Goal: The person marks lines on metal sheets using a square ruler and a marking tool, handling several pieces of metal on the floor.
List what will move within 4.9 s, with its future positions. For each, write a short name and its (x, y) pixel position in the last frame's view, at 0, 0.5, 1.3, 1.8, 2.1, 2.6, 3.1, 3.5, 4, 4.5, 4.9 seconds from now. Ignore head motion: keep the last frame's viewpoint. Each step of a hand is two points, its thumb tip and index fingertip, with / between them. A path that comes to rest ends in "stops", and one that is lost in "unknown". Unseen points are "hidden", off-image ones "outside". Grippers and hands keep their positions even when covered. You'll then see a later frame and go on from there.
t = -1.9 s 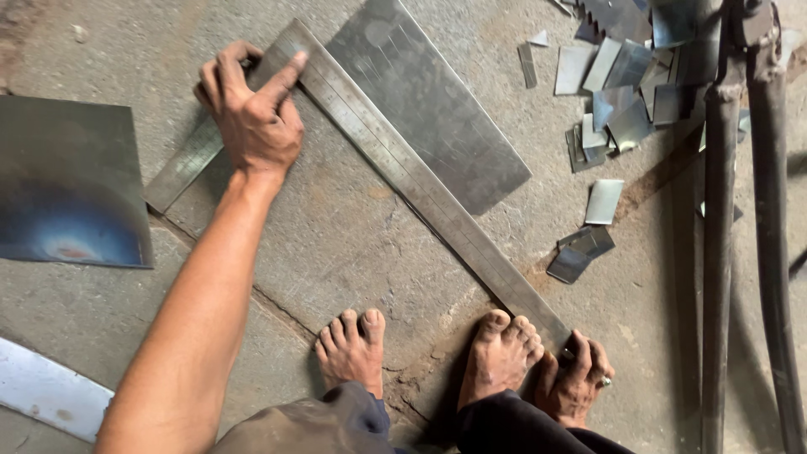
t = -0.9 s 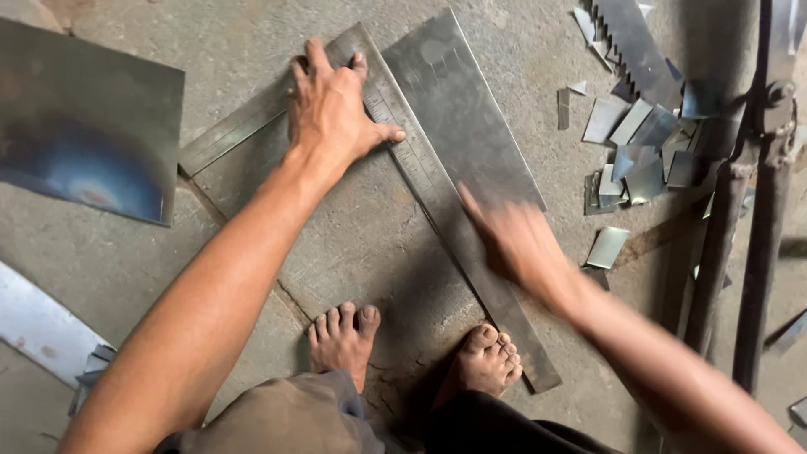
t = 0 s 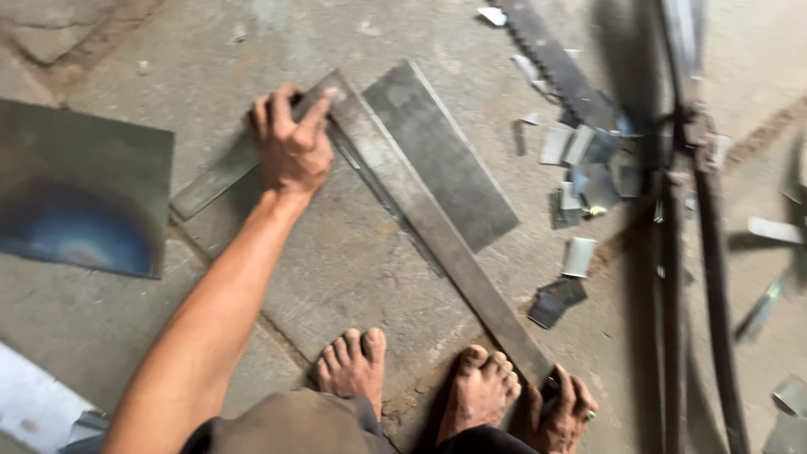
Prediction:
steel L-shaped square ruler: (414, 199) (402, 187) (405, 188) (406, 185) (396, 184) (401, 179) (429, 191) (422, 185) (427, 183) (416, 184) (426, 190)
small marking tool: (552, 382) (552, 371) (552, 379) hidden hidden hidden hidden hidden (574, 375) (558, 378) hidden
left hand: (316, 115)/(327, 96) (302, 120)/(330, 94) (300, 114)/(325, 92) (298, 114)/(327, 88) (333, 130)/(314, 86) (367, 141)/(324, 89) (326, 101)/(337, 76) (313, 104)/(341, 76) (319, 102)/(347, 74) (316, 101)/(337, 76) (335, 109)/(344, 74)
right hand: (531, 387)/(560, 367) (531, 378)/(562, 359) (532, 382)/(559, 366) (561, 329)/(570, 304) (421, 160)/(397, 121) (534, 309)/(502, 261) (546, 383)/(578, 368) (542, 373)/(572, 365) (549, 371)/(582, 358) (538, 382)/(569, 364) (555, 361)/(577, 340)

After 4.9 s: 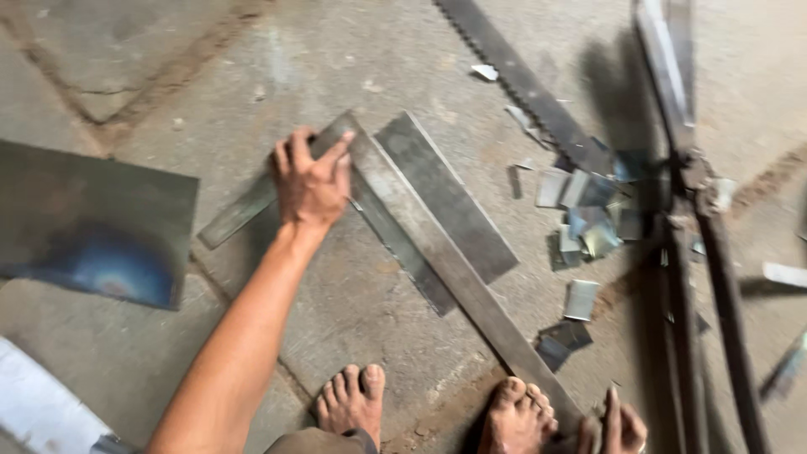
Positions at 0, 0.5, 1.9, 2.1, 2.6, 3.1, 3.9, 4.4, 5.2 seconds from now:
steel L-shaped square ruler: (426, 233) (429, 244) (429, 217) (431, 212) (425, 210) (419, 213) (437, 214) (446, 211) (439, 204)
left hand: (341, 165)/(348, 135) (365, 186)/(342, 132) (338, 147)/(358, 125) (338, 149)/(358, 124) (338, 147)/(355, 126) (394, 180)/(341, 122) (371, 154)/(362, 118) (355, 130)/(358, 113) (349, 136)/(371, 112)
right hand: (567, 402)/(587, 379) (396, 174)/(377, 136) (568, 417)/(597, 400) (573, 412)/(602, 396) (568, 417)/(597, 396) (495, 264)/(477, 224) (594, 388)/(602, 363) (578, 415)/(608, 394) (577, 413)/(609, 391)

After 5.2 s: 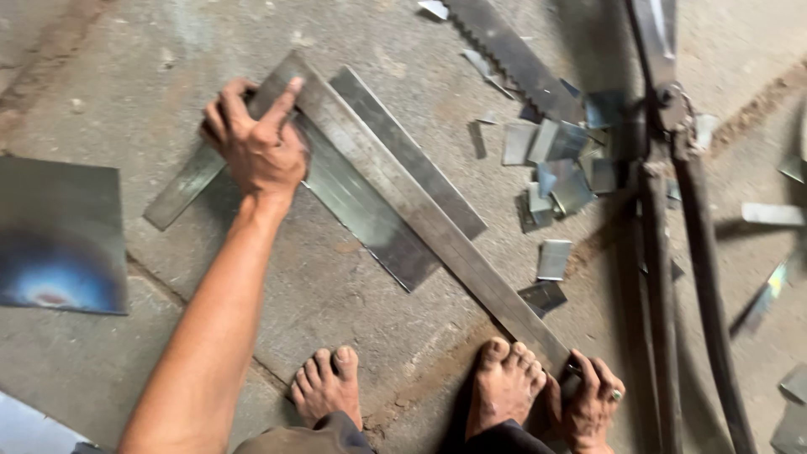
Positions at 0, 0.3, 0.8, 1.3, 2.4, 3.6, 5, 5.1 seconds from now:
steel L-shaped square ruler: (391, 180) (385, 179) (384, 191) (380, 179) (410, 173) (412, 170) (409, 182) (417, 183)
small marking tool: (572, 367) (566, 363) hidden hidden (586, 352) (587, 357) (514, 247) (531, 239)
left hand: (280, 114)/(297, 85) (276, 114)/(291, 84) (352, 154)/(285, 88) (356, 149)/(289, 95) (297, 91)/(309, 61) (306, 100)/(319, 70) (340, 150)/(311, 79) (304, 152)/(304, 66)
right hand: (550, 376)/(580, 353) (547, 374)/(575, 350) (505, 274)/(490, 242) (493, 242)/(448, 204) (561, 359)/(592, 343) (567, 370)/(592, 348) (535, 276)/(523, 230) (542, 272)/(534, 235)

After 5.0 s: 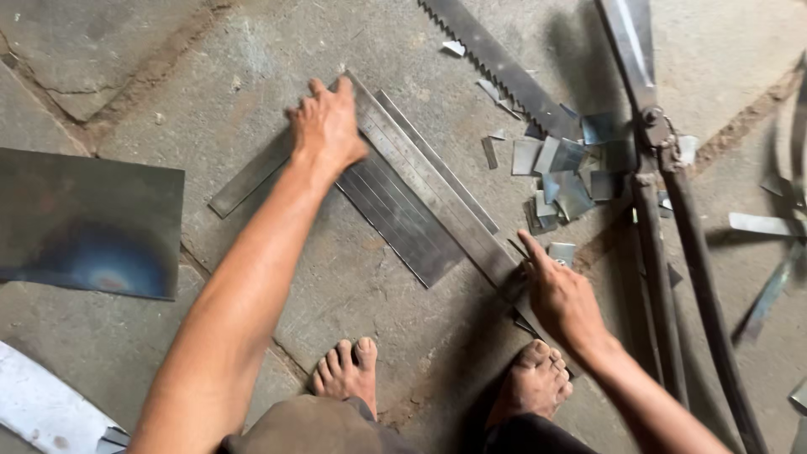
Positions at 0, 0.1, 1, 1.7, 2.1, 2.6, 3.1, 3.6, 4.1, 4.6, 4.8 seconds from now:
steel L-shaped square ruler: (422, 183) (430, 184) (397, 271) (393, 267) (389, 263) (382, 262) (422, 284) (390, 253) (408, 250) (417, 257) (396, 241)
gray metal sheet with scribed lines: (403, 208) (403, 208) (388, 167) (389, 162) (387, 159) (394, 161) (398, 158) (505, 84) stops
dark metal sheet with blue heat stain: (82, 223) (82, 223) (82, 223) (82, 223) (82, 223) (82, 223) (82, 223) (31, 228) (40, 234) (23, 235) (74, 165)
small marking tool: (517, 247) (533, 240) hidden hidden hidden hidden (446, 207) (459, 238) hidden hidden hidden
left hand: (359, 152)/(338, 86) (326, 151)/(333, 74) (369, 203)/(336, 168) (368, 204)/(338, 168) (367, 202)/(337, 166) (365, 202)/(335, 166) (428, 241)/(374, 199) (164, 210)/(100, 239) (161, 255)/(189, 237) (133, 227)/(147, 219) (187, 188)/(200, 184)
right hand: (536, 275)/(526, 231) (543, 272)/(536, 237) (474, 206)/(463, 188) (458, 214)/(441, 191) (441, 225)/(420, 201) (418, 240)/(402, 213) (449, 221)/(447, 202) (458, 262)/(460, 231) (411, 305)/(402, 301) (413, 302)/(403, 306) (400, 293)/(390, 296)

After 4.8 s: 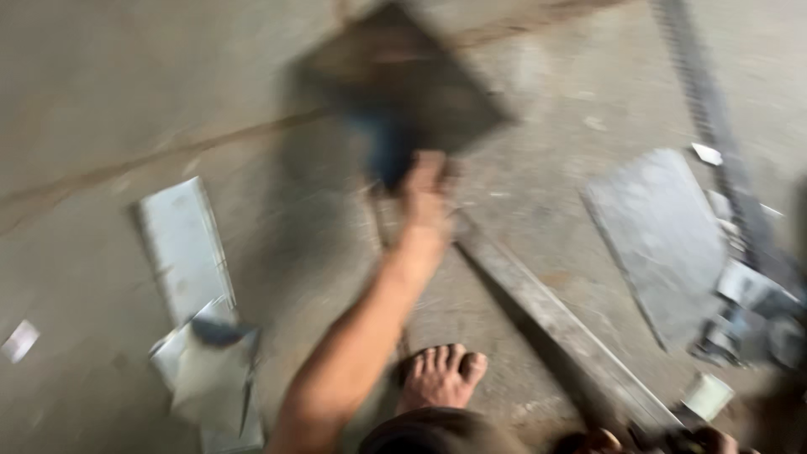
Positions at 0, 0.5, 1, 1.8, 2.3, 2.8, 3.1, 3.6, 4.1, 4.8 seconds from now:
steel L-shaped square ruler: (549, 309) (517, 296) (398, 274) (626, 93) (569, 167) (541, 164) (550, 162) (532, 226) (542, 239) (535, 261)
dark metal sheet with blue heat stain: (403, 91) (463, 83) (465, 136) (592, 160) (628, 175) (624, 181) (593, 180) (550, 175) (545, 186) (545, 186)
small marking tool: hidden hidden hidden (687, 248) (683, 273) (661, 255) (662, 247) (626, 255) (657, 282) (639, 295)
left hand: (426, 153)/(434, 155) (477, 144)/(477, 149) (513, 186)/(524, 194) (549, 171)/(540, 173) (500, 230)/(489, 220) (493, 234)/(480, 234) (487, 217)/(475, 204) (482, 253)/(463, 242) (490, 271)/(468, 252) (490, 289)/(486, 258)
right hand: (504, 350)/(494, 346) (462, 335)/(457, 330) (445, 313)/(458, 299) (640, 263)/(691, 233) (671, 282)/(715, 265) (637, 274)/(682, 260) (629, 260)/(676, 247) (596, 272)/(636, 252) (628, 301)/(661, 273) (717, 312)/(709, 293)

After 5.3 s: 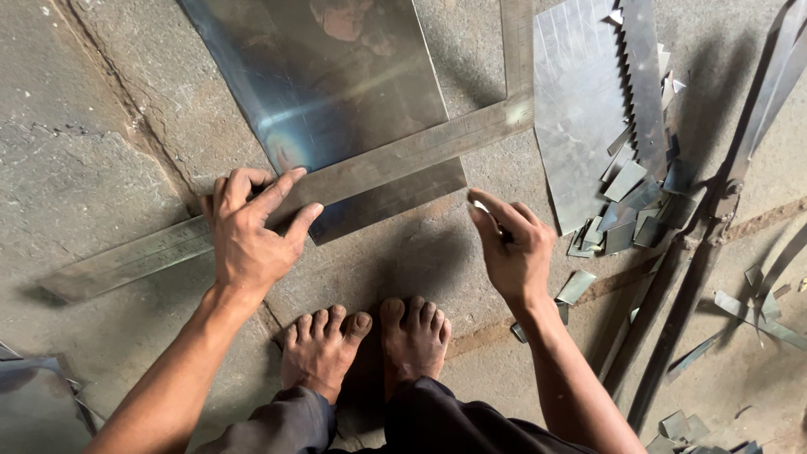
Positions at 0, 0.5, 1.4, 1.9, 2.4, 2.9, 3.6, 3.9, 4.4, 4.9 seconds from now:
small marking tool: (479, 204) (444, 169) (438, 168) (421, 179) hidden hidden hidden hidden hidden (377, 196)
left hand: (320, 212)/(302, 171) (316, 215)/(316, 167) (316, 212)/(317, 164) (316, 215)/(315, 166) (319, 214)/(320, 166) (318, 211)/(317, 163) (318, 210)/(317, 161) (320, 215)/(318, 167) stops
right hand: (476, 209)/(478, 190) (456, 180)/(450, 165) (450, 191)/(442, 186) (433, 192)/(426, 176) (424, 234)/(419, 228) (428, 190)/(428, 190) (418, 187)/(412, 182) (400, 220)/(396, 214) (409, 214)/(410, 214) (387, 201)/(385, 191)

